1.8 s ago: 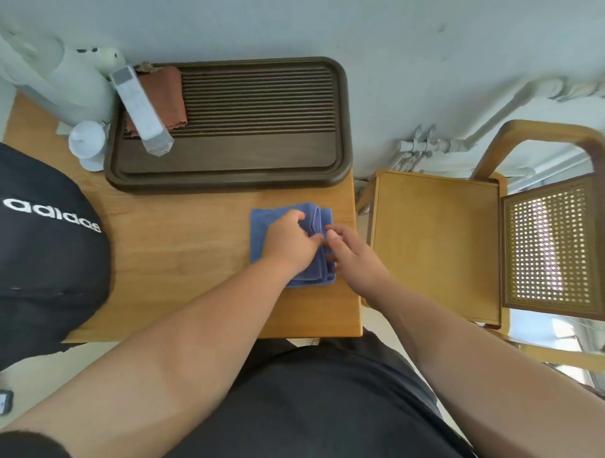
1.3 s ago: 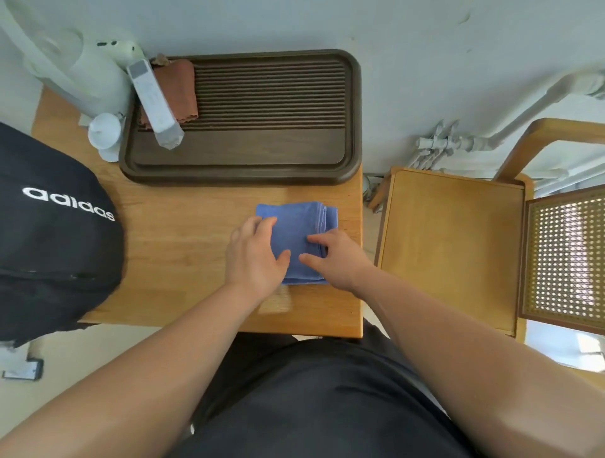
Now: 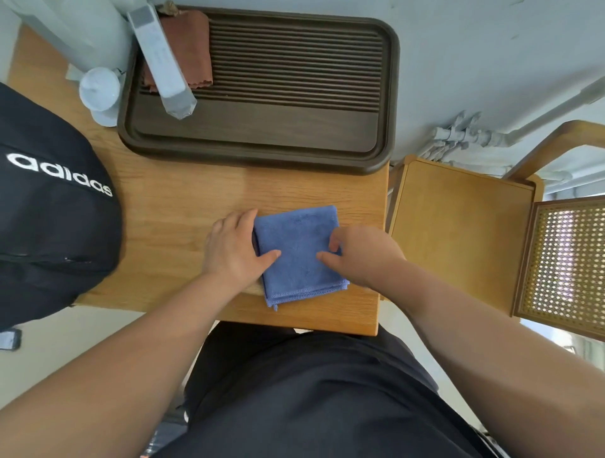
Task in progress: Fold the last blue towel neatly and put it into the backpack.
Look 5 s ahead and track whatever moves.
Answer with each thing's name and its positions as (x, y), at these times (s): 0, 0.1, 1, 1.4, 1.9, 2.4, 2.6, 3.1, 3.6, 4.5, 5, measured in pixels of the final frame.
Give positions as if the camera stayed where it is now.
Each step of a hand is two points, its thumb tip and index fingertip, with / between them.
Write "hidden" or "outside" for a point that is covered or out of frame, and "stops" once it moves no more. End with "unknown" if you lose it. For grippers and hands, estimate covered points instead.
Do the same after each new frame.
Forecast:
blue towel: (302, 255) (302, 255) (298, 228) (297, 233) (293, 235) (295, 232) (295, 231) (298, 251) (302, 169) hidden outside
left hand: (278, 251)/(253, 208) (279, 250)/(256, 203) (272, 211)/(270, 205) (278, 270)/(275, 227) (281, 276)/(276, 233) (287, 223)/(282, 189) (288, 223)/(284, 190) (287, 247)/(280, 237) (281, 178)/(268, 153) unknown
right hand: (321, 251)/(333, 247) (320, 245)/(326, 214) (327, 221)/(323, 203) (336, 254)/(332, 239) (293, 236)/(299, 200) (296, 231)/(307, 195) (296, 231)/(306, 196) (311, 253)/(311, 230) (328, 156)/(355, 75) unknown

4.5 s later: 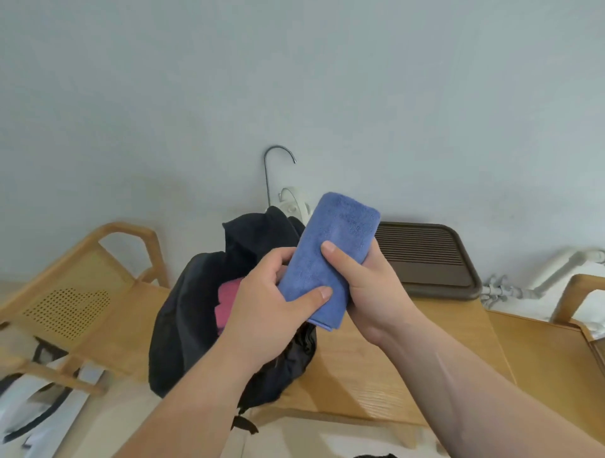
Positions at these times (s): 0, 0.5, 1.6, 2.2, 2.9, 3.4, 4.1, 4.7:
blue towel: (330, 260) (272, 256) (221, 313) (228, 309) (244, 283) (237, 270) (251, 283) (244, 279)
black Adidas backpack: (232, 312) (232, 312) (250, 308) (241, 306) (233, 301) stops
left hand: (327, 287)/(310, 257) (219, 292)/(213, 280) (192, 300)/(202, 288) (169, 304)/(200, 281) (171, 301)/(197, 282) (211, 304)/(244, 293) (208, 320)/(243, 316) (214, 319)/(244, 316)
right hand: (322, 245)/(325, 225) (264, 233)/(274, 213) (220, 296)/(237, 256) (224, 306)/(227, 296) (228, 288)/(251, 274) (228, 336)/(247, 312) (227, 350)/(253, 318) (222, 352)/(261, 317)

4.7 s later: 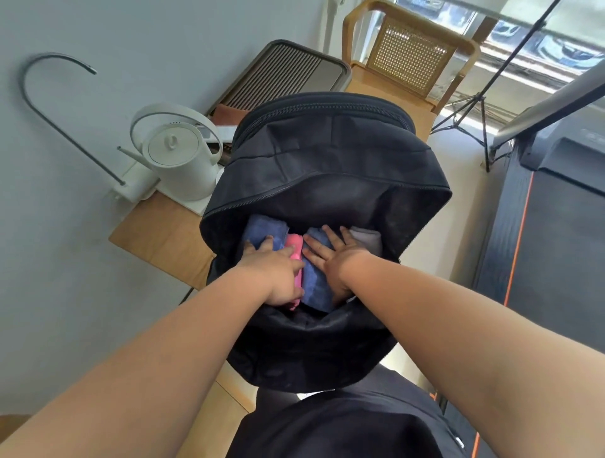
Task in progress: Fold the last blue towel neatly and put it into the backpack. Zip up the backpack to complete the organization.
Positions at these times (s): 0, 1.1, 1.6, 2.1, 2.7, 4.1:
blue towel: (264, 241) (290, 242) stops
black Adidas backpack: (321, 241) (310, 241) (342, 249) (349, 248) (347, 240) (379, 242)
left hand: (305, 288)/(304, 259) (368, 271)/(376, 242) (422, 268)/(410, 259) (415, 251)/(410, 253) (405, 234)/(411, 252) (424, 183)/(432, 208)
right hand: (329, 296)/(304, 245) (404, 266)/(402, 269) (416, 248)/(439, 262) (416, 247)/(428, 257) (404, 252)/(392, 238) (427, 182)/(414, 190)

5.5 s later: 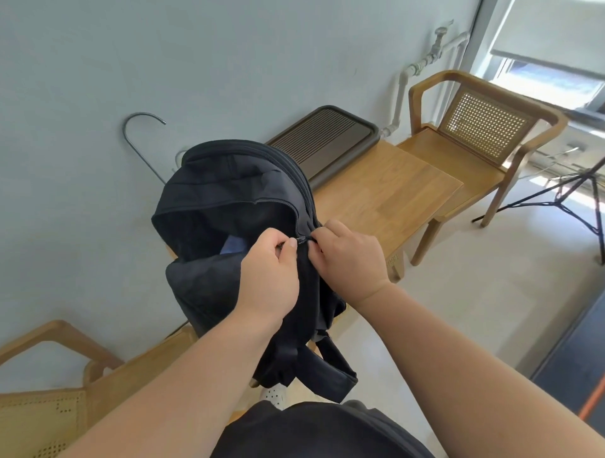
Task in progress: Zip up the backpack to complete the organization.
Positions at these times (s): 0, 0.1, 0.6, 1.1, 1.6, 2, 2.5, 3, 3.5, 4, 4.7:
black Adidas backpack: (251, 257) (250, 259) (234, 257) (234, 259) (248, 254) (240, 260) (223, 247) (195, 246) (208, 251) (224, 252) (235, 253)
left hand: (291, 238)/(296, 251) (285, 237)/(293, 249) (264, 234)/(269, 244) (251, 223)/(251, 237) (232, 217)/(234, 233) (193, 199)/(201, 211) (158, 201)/(164, 214) (155, 228)/(155, 238) (154, 245)/(156, 251) (178, 262)/(178, 267) (177, 262)/(184, 266)
right hand: (315, 233)/(324, 247) (314, 232)/(323, 247) (296, 237)/(308, 253) (275, 243)/(273, 232) (313, 218)/(317, 223) (242, 214)/(244, 191) (222, 210)/(231, 217) (115, 234)/(143, 200) (159, 231)/(177, 235) (157, 232)/(175, 242) (157, 226)/(173, 231)

